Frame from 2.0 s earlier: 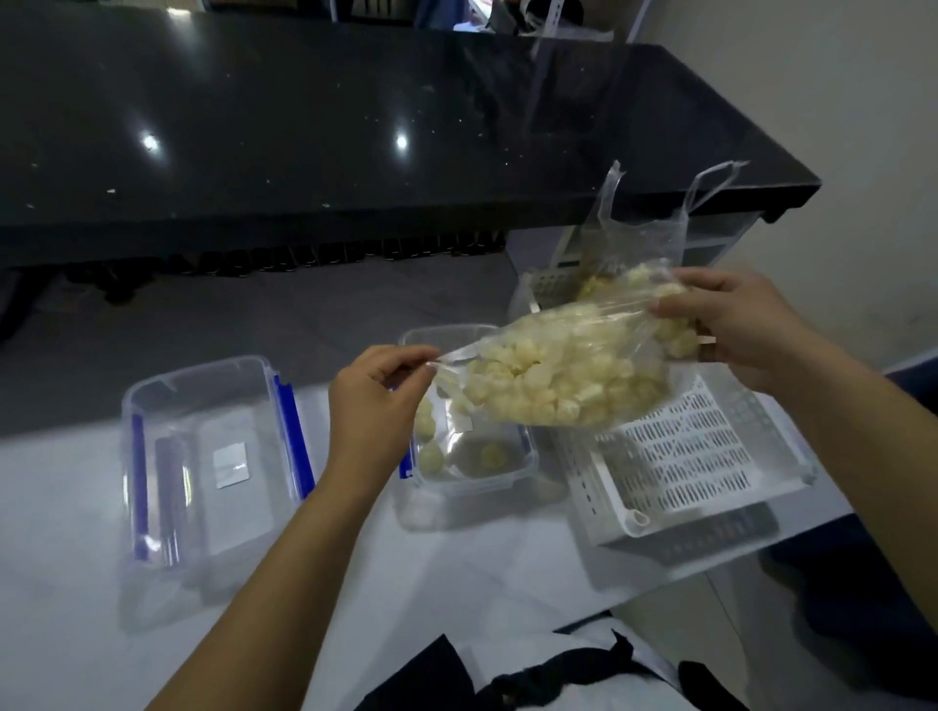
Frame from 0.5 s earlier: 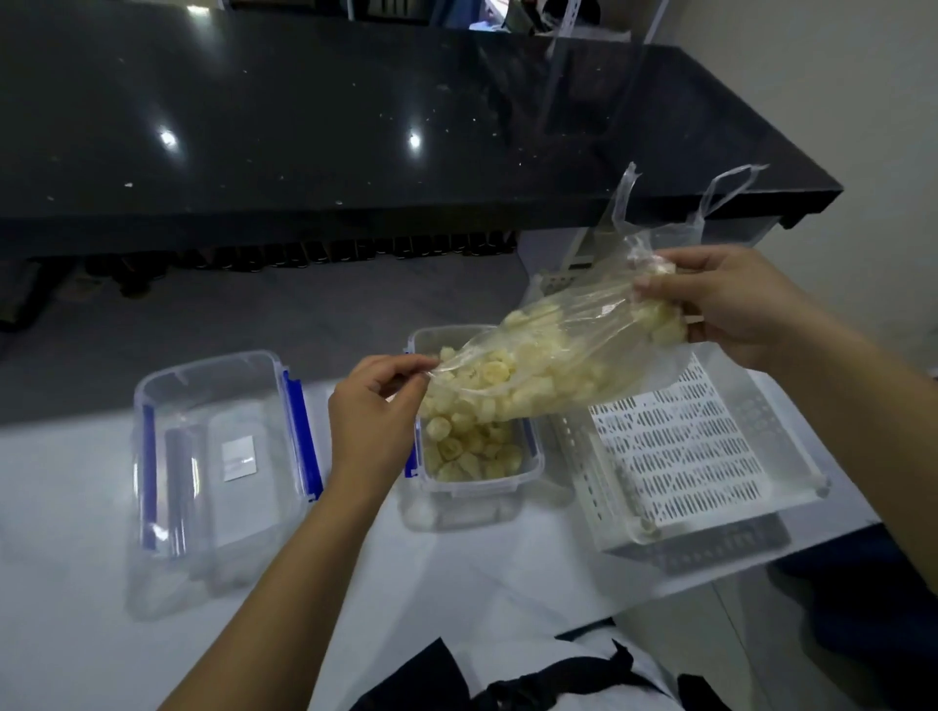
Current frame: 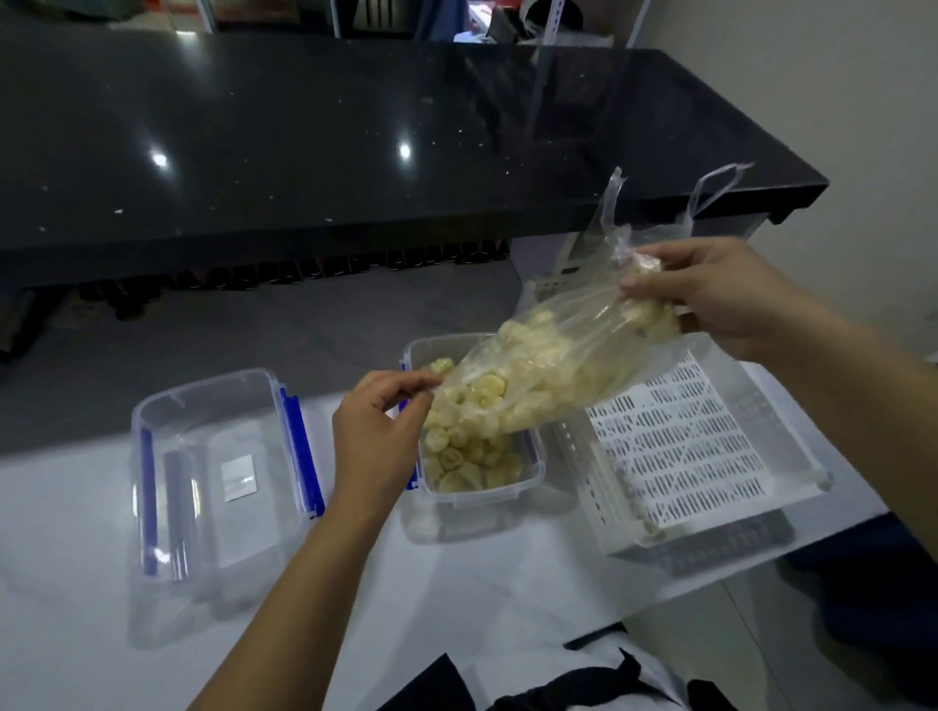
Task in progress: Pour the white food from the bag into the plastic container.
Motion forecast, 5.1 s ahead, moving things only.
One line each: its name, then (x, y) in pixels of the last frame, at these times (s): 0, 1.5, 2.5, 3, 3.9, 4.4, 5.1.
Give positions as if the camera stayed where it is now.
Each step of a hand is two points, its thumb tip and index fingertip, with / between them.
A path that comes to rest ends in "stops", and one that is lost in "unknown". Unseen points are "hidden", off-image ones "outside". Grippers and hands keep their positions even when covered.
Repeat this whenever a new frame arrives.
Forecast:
clear plastic bag for white food: (557, 352) (514, 382) (532, 323) (515, 344) (453, 354) (487, 330) (457, 367)
blue-clip container for white food: (475, 443) (475, 443) (475, 443) (473, 444) (456, 468) stops
white food pieces: (498, 403) (485, 423) (477, 418) (474, 435) (458, 455) stops
left hand: (428, 387)/(441, 375) (469, 299)/(479, 298) (483, 320)/(481, 311) (485, 356)/(482, 354) (413, 404)/(425, 410) (444, 382)/(454, 360) (398, 385)/(384, 367)
right hand: (621, 288)/(613, 264) (579, 394)/(576, 377) (576, 386)/(562, 369) (531, 417)/(512, 408) (522, 397)/(507, 403) (544, 393)/(531, 391) (538, 394)/(525, 397)

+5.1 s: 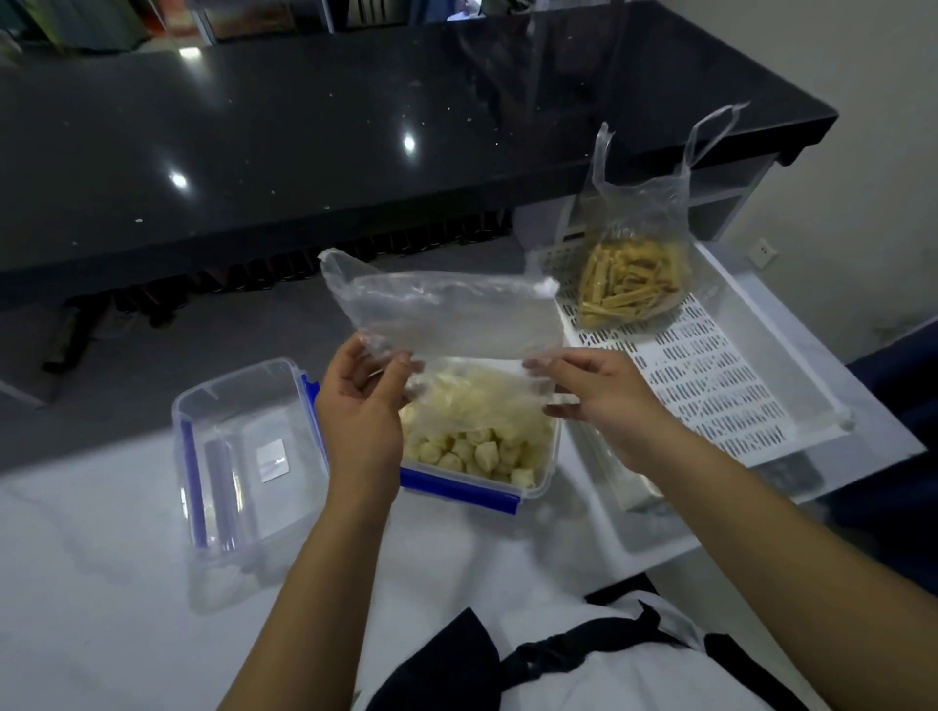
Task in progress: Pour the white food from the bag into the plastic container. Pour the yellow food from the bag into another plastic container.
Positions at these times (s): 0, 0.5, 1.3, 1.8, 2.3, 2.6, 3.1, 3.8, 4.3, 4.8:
clear plastic bag for white food: (457, 334) (438, 265) (749, 363) (684, 373) (673, 377) (672, 398) stops
clear plastic bag for yellow food: (635, 252) (635, 252) (635, 252) (635, 252) (635, 252) (635, 252) (623, 258) (609, 271) (664, 235) (675, 249)
yellow food sticks: (630, 279) (630, 279) (630, 279) (630, 279) (630, 279) (630, 279) (630, 279) (617, 287) (677, 255) (691, 289)
left hand: (404, 357)/(390, 341) (350, 284)/(318, 250) (682, 365)/(708, 342) (709, 393)/(667, 357) (693, 436)/(663, 376) (700, 333)/(686, 314) (626, 150)/(620, 135) (724, 132)/(722, 134) (757, 75)/(755, 73) outside
right hand: (539, 355)/(526, 359) (522, 319)/(508, 321) (833, 387)/(835, 409) (700, 398)/(690, 347) (697, 407)/(678, 370) (700, 409)/(681, 379) (710, 400)/(694, 385) (716, 391)/(704, 395) (736, 374)/(726, 344) (835, 270)/(719, 271)

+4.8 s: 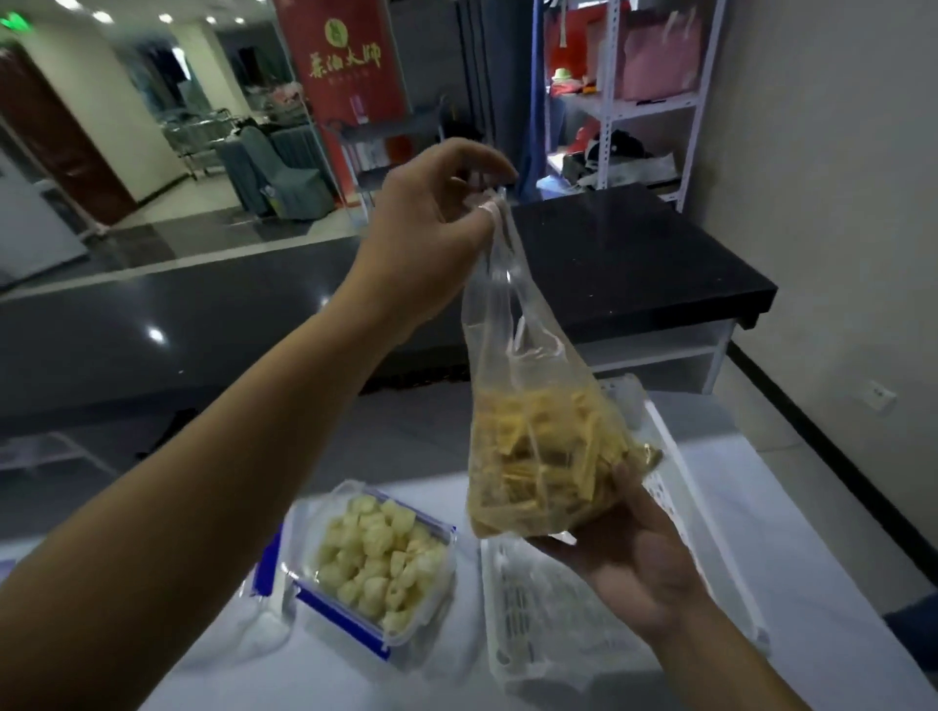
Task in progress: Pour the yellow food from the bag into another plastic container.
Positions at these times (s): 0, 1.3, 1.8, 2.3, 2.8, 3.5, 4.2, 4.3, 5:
clear plastic bag for yellow food: (539, 418) (326, 521) (323, 511) (310, 503) (312, 498) (317, 497) (303, 491) (305, 483) (301, 478)
yellow food sticks: (550, 457) (330, 523) (317, 507) (294, 510) (299, 507) (295, 514) (283, 516) (281, 512) (269, 519)
left hand: (495, 205)/(514, 177) (93, 514)/(91, 513) (123, 541)/(130, 527) (135, 551)/(148, 533) (132, 547)/(144, 526) (158, 573)/(165, 547) (162, 569)/(169, 544) (160, 566)/(166, 540) (160, 570)/(173, 549)
right hand: (606, 467)/(556, 447) (263, 535)/(299, 498) (249, 513)/(244, 480) (231, 496)/(220, 456) (236, 487)/(244, 447) (249, 483)/(223, 446) (208, 475)/(187, 441) (197, 471)/(191, 435) (204, 460)/(197, 423)

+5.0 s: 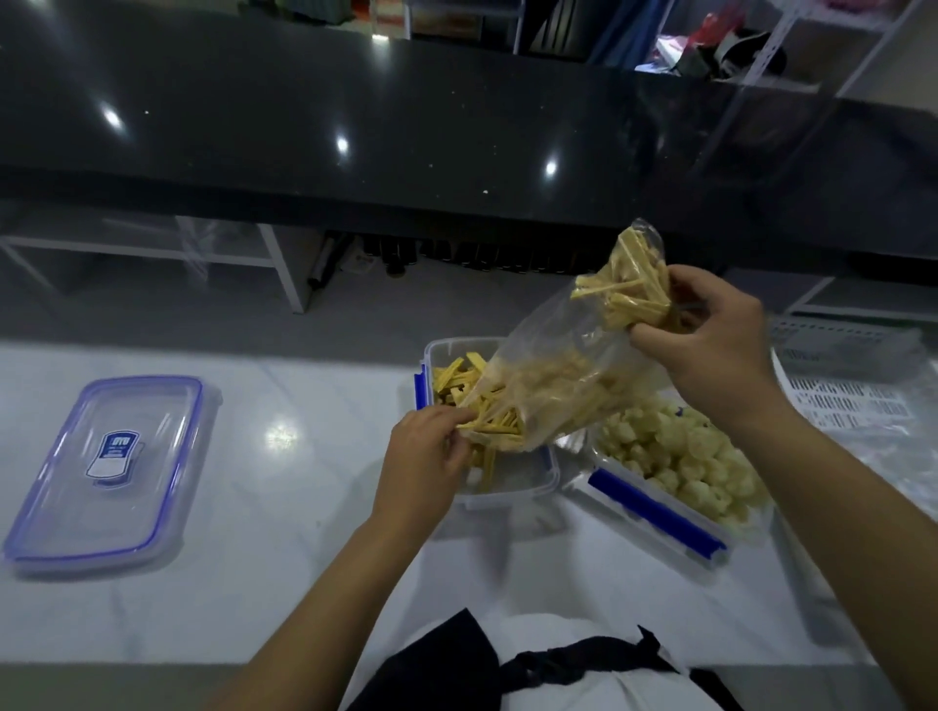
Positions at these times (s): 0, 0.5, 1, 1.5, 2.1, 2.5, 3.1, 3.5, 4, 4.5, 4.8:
clear plastic bag for yellow food: (572, 359) (556, 369) (547, 370) (523, 404) (528, 383) (522, 364) (518, 372) (526, 358) (525, 346) (523, 342) (517, 323)
yellow food sticks: (535, 396) (528, 405) (524, 408) (509, 424) (512, 423) (511, 420) (495, 424) (488, 430) (492, 431) stops
left hand: (465, 433)/(471, 411) (466, 436)/(472, 408) (466, 436)/(470, 405) (473, 379)/(456, 343) (502, 296)/(509, 288) (465, 267)/(471, 256) (471, 342)/(476, 338) (469, 343)/(472, 336) (450, 349)/(467, 351) (456, 359)/(483, 359) (429, 336)/(460, 339)
right hand: (628, 326)/(637, 276) (598, 342)/(605, 296) (595, 340)/(597, 298) (561, 378)/(550, 345) (602, 397)/(602, 374) (592, 367)/(606, 327) (561, 384)/(551, 375) (562, 375)/(552, 370) (580, 374)/(552, 376) (582, 381)/(557, 378) (577, 362)/(553, 362)

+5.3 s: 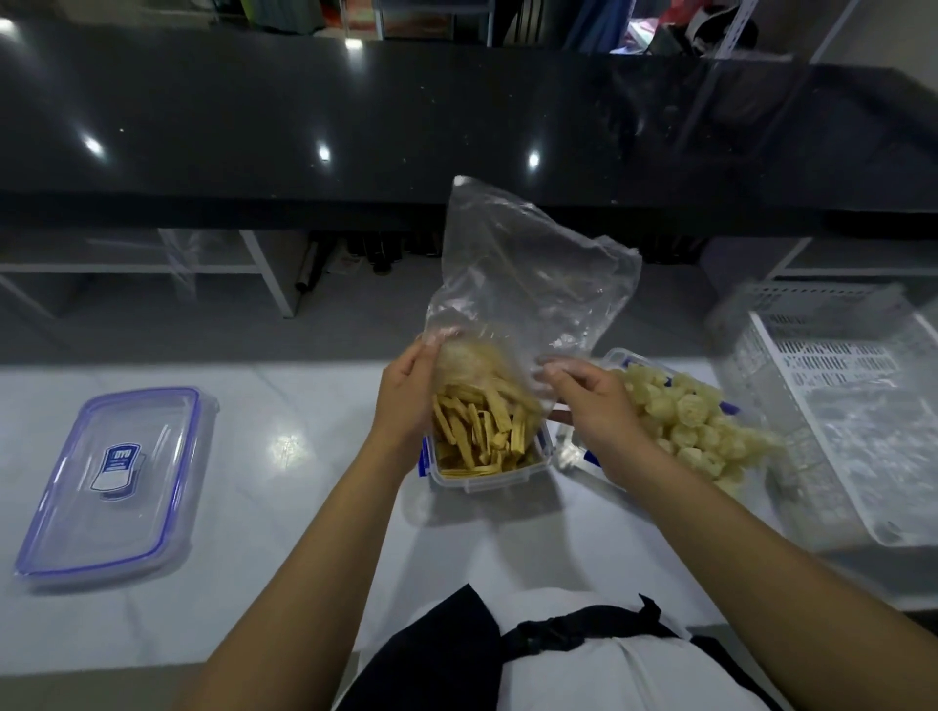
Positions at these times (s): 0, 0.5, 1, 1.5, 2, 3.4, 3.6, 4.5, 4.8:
clear plastic bag for yellow food: (525, 293) (548, 288) (566, 274) (527, 257) (520, 271) (514, 285) (497, 279) (503, 252) (492, 225)
left hand: (435, 332)/(464, 330) (453, 300)/(495, 304) (474, 277)/(502, 289) (420, 282)/(460, 290) (441, 329)/(472, 338) (474, 363)/(473, 349) (465, 340)/(458, 350) (443, 263)/(471, 264) (428, 247)/(458, 243)
right hand: (549, 367)/(533, 371) (562, 366)/(539, 371) (573, 355)/(552, 357) (562, 337)/(540, 342) (565, 337)/(543, 342) (546, 349)/(523, 360) (548, 342)/(522, 353) (526, 343)/(519, 343) (540, 327)/(529, 331)

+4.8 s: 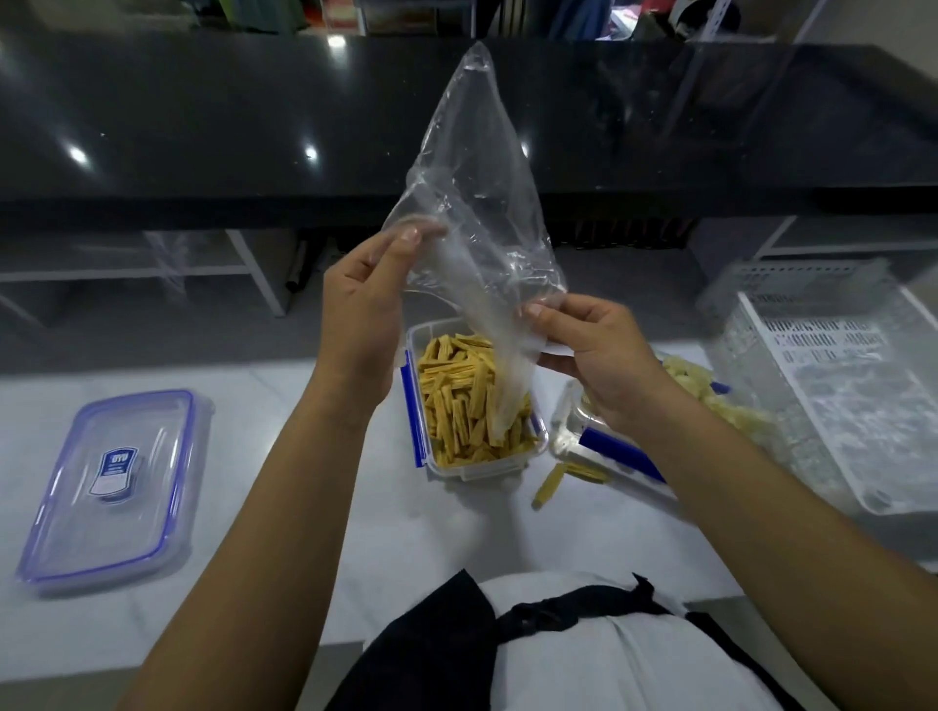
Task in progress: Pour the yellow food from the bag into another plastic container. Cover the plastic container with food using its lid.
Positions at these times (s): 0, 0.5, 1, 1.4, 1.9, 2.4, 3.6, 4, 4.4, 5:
clear plastic bag for yellow food: (476, 213) (577, 298) outside outside (884, 416) (854, 400) (854, 400) (854, 400) (854, 400) hidden
clear lid with blue rim: (111, 482) (111, 482) (111, 482) (111, 482) (111, 482) (111, 482) (111, 482) (111, 482) (111, 482) (130, 475)
single yellow food stick: (586, 472) (586, 472) (586, 472) (586, 472) (586, 472) (586, 472) (591, 517) hidden hidden hidden
single yellow food stick: (548, 487) (548, 487) (548, 487) (548, 487) (548, 487) (548, 487) (591, 519) hidden hidden hidden
left hand: (412, 236)/(442, 231) (505, 299)/(495, 246) (855, 370)/(897, 297) (914, 429)/(916, 395) (869, 441)/(839, 389) (881, 422)/(856, 380) (594, 517)/(589, 509) (490, 375)/(492, 332) (289, 449)/(236, 395) (70, 565)/(36, 520)
right hand: (528, 313)/(518, 317) (655, 315)/(661, 317) outside outside (869, 430)/(868, 386) outside/(923, 336) (653, 574)/(633, 548) (604, 579)/(606, 523) (438, 588)/(429, 526) (94, 530)/(127, 467)

